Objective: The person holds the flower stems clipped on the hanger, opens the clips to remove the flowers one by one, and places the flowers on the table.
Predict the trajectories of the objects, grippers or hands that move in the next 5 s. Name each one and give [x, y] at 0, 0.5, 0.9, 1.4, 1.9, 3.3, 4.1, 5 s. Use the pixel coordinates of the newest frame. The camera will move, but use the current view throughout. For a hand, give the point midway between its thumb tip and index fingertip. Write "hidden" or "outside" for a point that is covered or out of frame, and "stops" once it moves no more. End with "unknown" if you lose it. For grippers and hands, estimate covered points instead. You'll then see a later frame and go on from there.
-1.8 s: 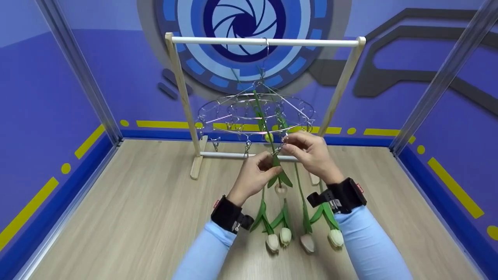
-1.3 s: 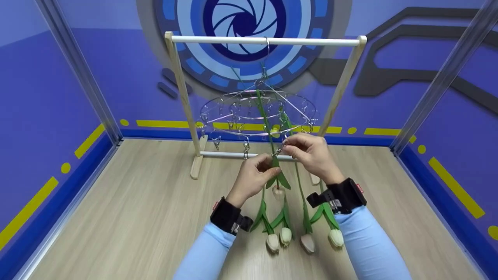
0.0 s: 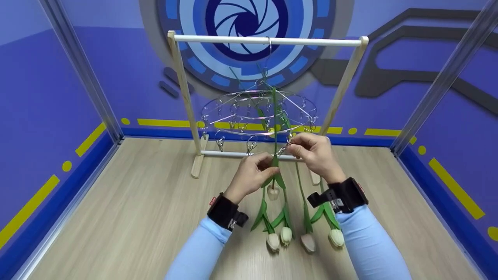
cream tulip: [275, 159] [274, 159] [273, 160] [269, 161] [263, 165] [247, 182] [243, 188] [241, 192]
left hand: [280, 171] [280, 170] [277, 171] [273, 174] [267, 177] [249, 192] [246, 200] [244, 202]
right hand: [290, 150] [290, 150] [290, 150] [289, 149] [292, 145] [308, 154] [313, 174] [300, 186]

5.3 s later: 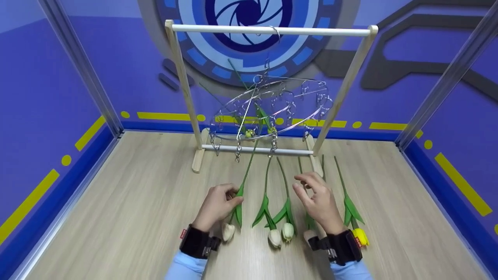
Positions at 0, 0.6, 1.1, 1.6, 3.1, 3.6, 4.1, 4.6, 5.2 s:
cream tulip: [241, 190] [243, 194] [246, 200] [247, 203] stops
left hand: [245, 198] [246, 201] [247, 206] [247, 208] [245, 207] [234, 193] [220, 166] [213, 136] [220, 133]
right hand: [297, 184] [292, 188] [287, 191] [283, 193] [283, 195] [285, 194] [300, 171] [301, 159] [303, 147]

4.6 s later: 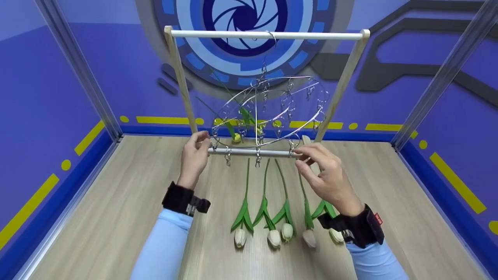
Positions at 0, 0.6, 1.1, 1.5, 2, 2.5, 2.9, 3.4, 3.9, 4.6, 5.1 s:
yellow tulip: [247, 117] [247, 117] [247, 117] [247, 117] [247, 117] [247, 117] [247, 117] [247, 117] [247, 117] [222, 155] [230, 165]
left hand: [212, 138] [219, 135] [230, 146] [241, 153] [261, 164] [244, 167] [222, 151] [227, 150] [231, 156] [234, 160] [240, 157]
right hand: [298, 159] [300, 148] [299, 157] [301, 152] [310, 142] [319, 139] [321, 140] [317, 146] [308, 158] [275, 185] [260, 175]

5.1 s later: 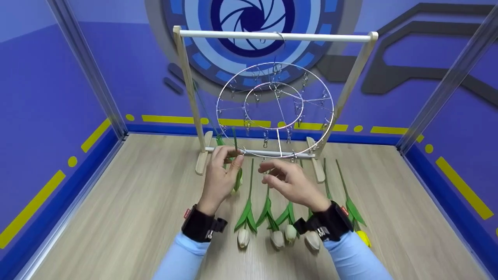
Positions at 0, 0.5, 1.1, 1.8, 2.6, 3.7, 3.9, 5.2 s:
yellow tulip: [237, 165] [236, 165] [243, 169] [240, 173] [247, 174] stops
left hand: [245, 157] [245, 158] [249, 158] [250, 177] [255, 185] stops
right hand: [265, 175] [261, 168] [256, 166] [256, 169] [257, 167] [255, 163] [256, 164] [259, 167]

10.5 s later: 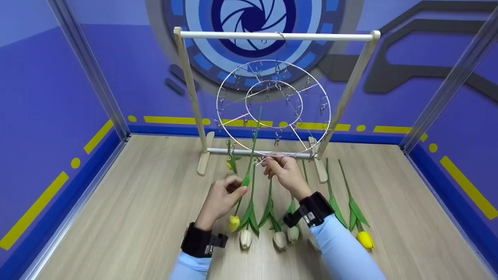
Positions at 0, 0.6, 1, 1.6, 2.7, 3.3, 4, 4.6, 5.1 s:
yellow tulip: [246, 180] [242, 179] [238, 179] [231, 180] [220, 180] [214, 180] [210, 182] [215, 187] [221, 192]
left hand: [250, 190] [246, 189] [242, 188] [235, 190] [226, 189] [220, 188] [216, 191] [220, 195] [226, 199]
right hand: [267, 162] [268, 165] [272, 171] [285, 171] [315, 175] [314, 180] [301, 186] [294, 188] [284, 187]

